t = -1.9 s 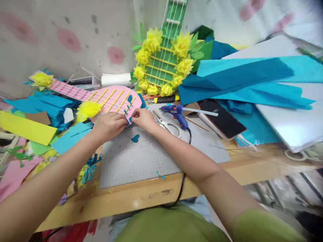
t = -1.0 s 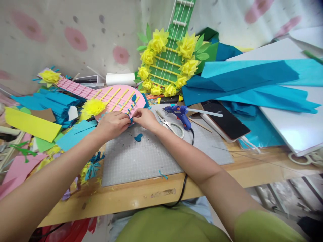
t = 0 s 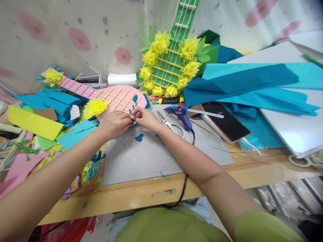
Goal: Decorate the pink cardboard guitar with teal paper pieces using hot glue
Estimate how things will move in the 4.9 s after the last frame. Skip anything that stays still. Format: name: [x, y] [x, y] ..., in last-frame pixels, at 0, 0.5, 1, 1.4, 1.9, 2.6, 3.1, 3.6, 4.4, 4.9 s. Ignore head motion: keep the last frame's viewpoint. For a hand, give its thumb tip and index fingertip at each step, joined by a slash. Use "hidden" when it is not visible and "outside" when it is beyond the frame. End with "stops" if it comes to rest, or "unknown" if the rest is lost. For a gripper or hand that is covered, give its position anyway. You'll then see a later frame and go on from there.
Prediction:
blue hot glue gun: [182, 113] [182, 113] [182, 113] [182, 113] [179, 115] [159, 127] [157, 127] [156, 127] [176, 112] [174, 114]
small teal paper leaf: hidden hidden hidden [140, 136] [139, 132] [135, 131] [134, 132] [134, 132] [125, 132] [111, 118]
left hand: [131, 123]/[131, 126] [122, 120]/[124, 118] [131, 132]/[130, 134] [141, 137]/[140, 136] [138, 134]/[135, 131] [135, 133]/[126, 133] [136, 133]/[126, 133] [136, 133]/[127, 133] [128, 131]/[121, 129] [113, 120]/[110, 117]
right hand: [137, 120]/[133, 116] [139, 119]/[136, 115] [153, 123]/[155, 123] [159, 124]/[161, 126] [181, 122]/[191, 121] [154, 133]/[155, 126] [153, 133]/[153, 126] [152, 134]/[152, 127] [170, 115]/[176, 114] [165, 129]/[176, 129]

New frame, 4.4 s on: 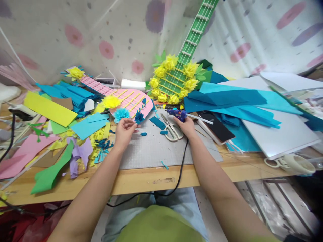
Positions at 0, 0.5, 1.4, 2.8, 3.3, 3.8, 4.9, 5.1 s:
small teal paper leaf: [136, 124] [128, 111] [131, 114] [137, 111] [139, 112] [139, 112] hidden hidden
left hand: [139, 123]/[132, 122] [128, 112]/[127, 110] [128, 115]/[127, 108] [138, 113]/[135, 109] [138, 108]/[137, 110] [138, 110]/[136, 111] [143, 122]/[142, 126] [142, 128]/[140, 135]
right hand: [173, 116]/[177, 117] [169, 128]/[177, 128] [141, 125]/[137, 122] [143, 126]/[139, 123] [143, 126]/[139, 124] [143, 126]/[139, 124] [161, 127]/[161, 128] [166, 130]/[167, 132]

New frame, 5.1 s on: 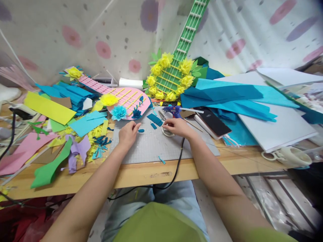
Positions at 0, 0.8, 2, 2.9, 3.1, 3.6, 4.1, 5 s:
blue hot glue gun: [174, 110] [175, 110] [174, 111] [158, 123] [158, 123] [172, 111] stops
small teal paper leaf: hidden [140, 130] [139, 125] [140, 125] [140, 125] [140, 125] [137, 125] [136, 122]
left hand: [139, 125]/[137, 131] [142, 131]/[140, 129] [138, 126]/[138, 126] [138, 126]/[138, 127] [139, 126]/[139, 127] [138, 126]/[139, 127] [136, 125]/[137, 128] [135, 121]/[135, 124]
right hand: [163, 127]/[164, 128] [171, 116]/[177, 114] [168, 115]/[168, 118] [154, 128]/[154, 125] [154, 127]/[154, 124] [165, 115]/[166, 115] [168, 113]/[173, 113] [169, 115]/[175, 113]

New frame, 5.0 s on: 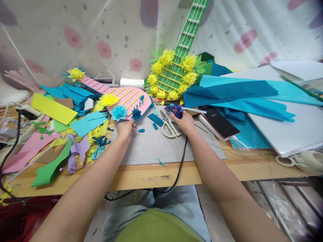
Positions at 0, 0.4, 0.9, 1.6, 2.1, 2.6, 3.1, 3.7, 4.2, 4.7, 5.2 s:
blue hot glue gun: [176, 110] [176, 110] [176, 110] [176, 110] [176, 109] [176, 110] [175, 110] [176, 110] [176, 109] [176, 110] [167, 117]
left hand: [134, 121]/[134, 124] [135, 120]/[136, 122] [131, 116]/[134, 119] [130, 116]/[134, 118] [132, 115]/[135, 118] [140, 124]/[141, 123] [141, 130]/[140, 130] [139, 126]/[139, 127] [142, 128]/[141, 127] [141, 126]/[140, 127] [140, 125]/[140, 125]
right hand: [171, 115]/[177, 113] [170, 114]/[176, 113] [170, 115]/[177, 112] [170, 115]/[177, 112] [170, 114]/[177, 112] [170, 114]/[176, 112] [171, 115]/[177, 112] [172, 114]/[177, 112] [172, 114]/[177, 112] [173, 114]/[177, 112] [163, 121]/[164, 118]

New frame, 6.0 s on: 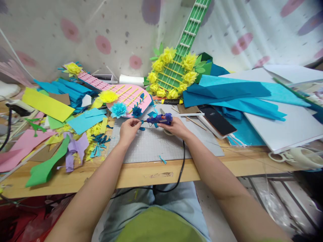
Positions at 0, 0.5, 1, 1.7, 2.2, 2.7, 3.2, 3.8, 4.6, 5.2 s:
blue hot glue gun: [162, 119] [162, 119] [181, 107] [178, 110] stops
small teal paper leaf: [142, 122] [143, 122] [134, 118] [132, 121] [126, 120] [126, 119] [131, 114] [134, 113] stops
left hand: [141, 122]/[141, 123] [142, 123]/[141, 123] [135, 119]/[134, 119] [131, 122]/[126, 120] [129, 123]/[122, 122] [127, 122]/[122, 119] [129, 115]/[127, 108] [133, 115]/[130, 108] [133, 106]/[130, 104] [134, 110]/[135, 111]
right hand: [158, 125]/[157, 122] [157, 124]/[157, 121] [175, 110]/[179, 110] [175, 119]/[181, 120] [133, 118]/[130, 114] [137, 114]/[135, 115] stops

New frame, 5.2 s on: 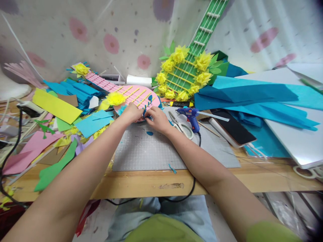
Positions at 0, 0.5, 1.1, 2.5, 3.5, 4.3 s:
blue hot glue gun: [190, 114] [190, 114] [190, 114] [189, 113] [194, 109] [169, 125]
left hand: [142, 113]/[143, 114] [143, 114]/[144, 113] [136, 113]/[132, 112] [149, 132]/[147, 131] [143, 126]/[143, 126] [145, 128]/[146, 129]
right hand: [147, 118]/[145, 118] [147, 118]/[145, 117] [159, 113]/[160, 114] [184, 120]/[189, 114] [187, 113]/[189, 112] [165, 131]/[163, 126]

